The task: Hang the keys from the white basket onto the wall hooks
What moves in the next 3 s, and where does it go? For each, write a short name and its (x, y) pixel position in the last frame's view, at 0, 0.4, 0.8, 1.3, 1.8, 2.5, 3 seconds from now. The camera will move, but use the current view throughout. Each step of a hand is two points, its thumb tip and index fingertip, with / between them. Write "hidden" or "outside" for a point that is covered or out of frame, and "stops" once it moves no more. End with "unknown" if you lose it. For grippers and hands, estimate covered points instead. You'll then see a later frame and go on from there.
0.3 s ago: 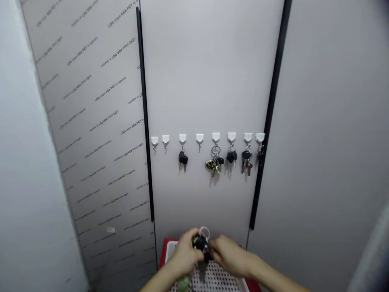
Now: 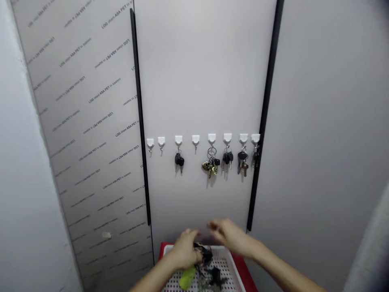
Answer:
key bunch with lime-green tag: (190, 274) (207, 276) stops
key bunch with oval brass fob: (210, 165) (209, 164) (214, 154) (220, 149) (219, 144) (218, 145) (216, 150)
round black keys with silver blades: (227, 157) (227, 157) (227, 157) (227, 157) (226, 157) (237, 155) (231, 196)
black-headed keys on ring: (179, 160) (180, 159) (179, 141) hidden hidden hidden hidden
left hand: (197, 248)/(201, 231) (183, 161)/(179, 157) (181, 142)/(183, 141) (224, 159)/(225, 161) (219, 129)/(223, 133) (220, 132)/(219, 135) (215, 137)/(216, 142)
right hand: (216, 231)/(210, 230) (212, 162)/(214, 156) (223, 138)/(217, 138) (221, 142)/(215, 143) (228, 155)/(229, 153) (236, 148)/(234, 150) (233, 187)/(226, 189)

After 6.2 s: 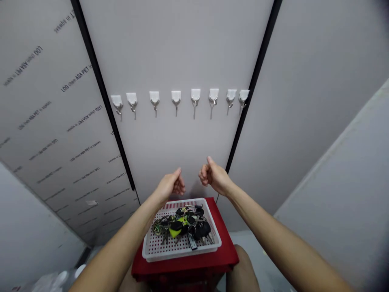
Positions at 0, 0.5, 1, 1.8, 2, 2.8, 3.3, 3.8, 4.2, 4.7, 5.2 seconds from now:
oval-headed key with metal clip: hidden hidden (191, 214) (199, 201) (198, 195) (191, 192) (197, 187) (196, 189) (218, 169) (242, 124) (237, 130)
left hand: (181, 169)/(184, 187) (188, 149)/(193, 172) (168, 217)/(167, 216) (189, 212)/(192, 207) (192, 195)/(193, 189) (193, 187)/(192, 189) (195, 185)/(191, 182) (192, 176)/(191, 173) (216, 166)/(216, 159) (245, 143)/(246, 127) (204, 181)/(205, 170)
right hand: (209, 158)/(205, 177) (212, 145)/(211, 170) (191, 208)/(190, 209) (203, 198)/(201, 201) (204, 192)/(202, 194) (193, 186)/(192, 187) (202, 185)/(203, 183) (206, 185)/(203, 183) (222, 160)/(219, 161) (248, 108)/(246, 114) (234, 152)/(234, 144)

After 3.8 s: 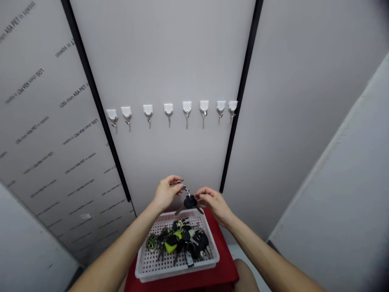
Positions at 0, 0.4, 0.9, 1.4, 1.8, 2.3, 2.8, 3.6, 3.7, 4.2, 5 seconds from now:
oval-headed key with metal clip: (190, 200) (211, 178) (233, 133) (229, 139) stops
black keys on large ring: hidden hidden hidden hidden hidden (199, 230) (199, 203) (215, 124) (214, 127) (218, 131) (218, 131)
left hand: (185, 186)/(184, 183) (208, 175)/(209, 168) (235, 152)/(235, 137) (198, 190)/(199, 180) (190, 240)/(192, 228) (191, 237)/(192, 230) (200, 207)/(201, 202) (216, 131)/(218, 125) (214, 135)/(214, 128) (176, 218)/(180, 213) (179, 229)/(181, 225)
right hand: (199, 195)/(197, 193) (213, 169)/(211, 170) (235, 119)/(235, 124) (226, 160)/(226, 152) (203, 243)/(195, 232) (201, 220)/(197, 223) (203, 196)/(203, 196) (224, 116)/(225, 114) (224, 118)/(223, 116) (193, 219)/(187, 216) (195, 247)/(186, 237)

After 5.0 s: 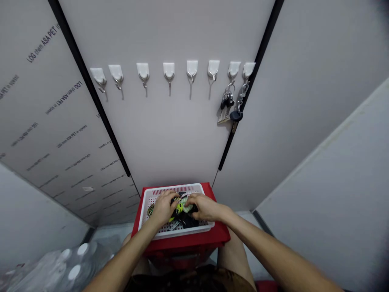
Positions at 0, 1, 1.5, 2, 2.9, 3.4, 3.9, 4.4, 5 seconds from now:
small pair of black keys: hidden (196, 175) (203, 155) (215, 88) (209, 96) stops
bunch of several black keys: hidden (198, 211) (198, 211) (198, 211) (198, 211) (195, 207) (189, 181) (189, 100) (189, 94)
left hand: (178, 201)/(180, 197) (191, 177)/(191, 170) (193, 158)/(196, 157) (214, 96)/(214, 80) (180, 205)/(184, 199) (182, 207)/(184, 199) (193, 188)/(195, 183) (188, 101)/(189, 102) (189, 100)/(192, 98)
right hand: (193, 216)/(184, 208) (198, 174)/(194, 175) (207, 148)/(204, 153) (219, 68)/(217, 74) (196, 202)/(193, 201) (199, 203)/(194, 204) (192, 175)/(191, 175) (192, 91)/(190, 91) (197, 83)/(191, 83)

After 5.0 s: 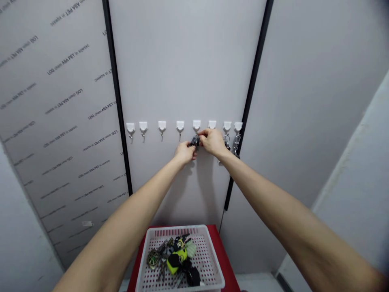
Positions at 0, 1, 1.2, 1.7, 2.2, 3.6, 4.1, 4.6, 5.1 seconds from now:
round black keys with silver blades: (193, 276) (192, 272) (191, 262) (185, 222) (179, 144) stops
black-headed keys on ring: hidden hidden hidden hidden hidden hidden (174, 235) (160, 151) (161, 148)
left hand: (195, 147)/(198, 146) (173, 254)/(177, 250) (174, 253)/(178, 246) (187, 227)/(190, 220) (180, 145)/(184, 148) (174, 256)/(178, 251) (179, 238)/(183, 230) (158, 152)/(159, 151) (159, 151)/(158, 148)
right hand: (202, 136)/(197, 135) (190, 273)/(191, 273) (194, 255)/(194, 261) (185, 214)/(185, 214) (184, 136)/(181, 134) (183, 258)/(181, 261) (175, 228)/(175, 229) (162, 144)/(157, 142) (164, 138)/(160, 135)

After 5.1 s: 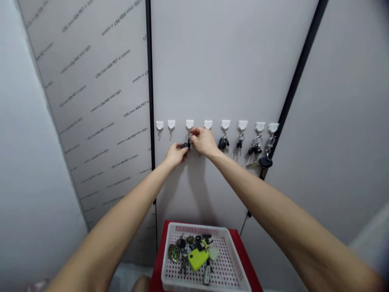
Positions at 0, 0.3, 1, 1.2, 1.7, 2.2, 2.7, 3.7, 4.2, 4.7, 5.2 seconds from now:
key bunch with lime-green tag: (200, 256) (200, 256) (200, 256) (200, 256) (200, 256) (200, 256) (200, 256) (205, 253) (201, 232) (191, 221) (194, 220)
key bunch with oval brass fob: (176, 252) (176, 252) (176, 249) (176, 249) (178, 233) (174, 169) (170, 150) stops
left hand: (188, 148)/(186, 145) (180, 207)/(181, 202) (173, 237)/(178, 230) (173, 238)/(179, 229) (179, 222)/(182, 226) (175, 152)/(175, 154) (168, 134)/(169, 133) (200, 247)/(202, 239) (201, 216)/(205, 220) (191, 208)/(198, 213) (194, 203)/(197, 200)
right hand: (194, 136)/(189, 132) (191, 214)/(185, 211) (182, 251)/(179, 246) (184, 240)/(180, 235) (191, 221)/(190, 219) (174, 162)/(172, 166) (173, 140)/(171, 145) (214, 243)/(214, 248) (199, 206)/(199, 215) (198, 217)/(195, 199) (194, 190)/(195, 194)

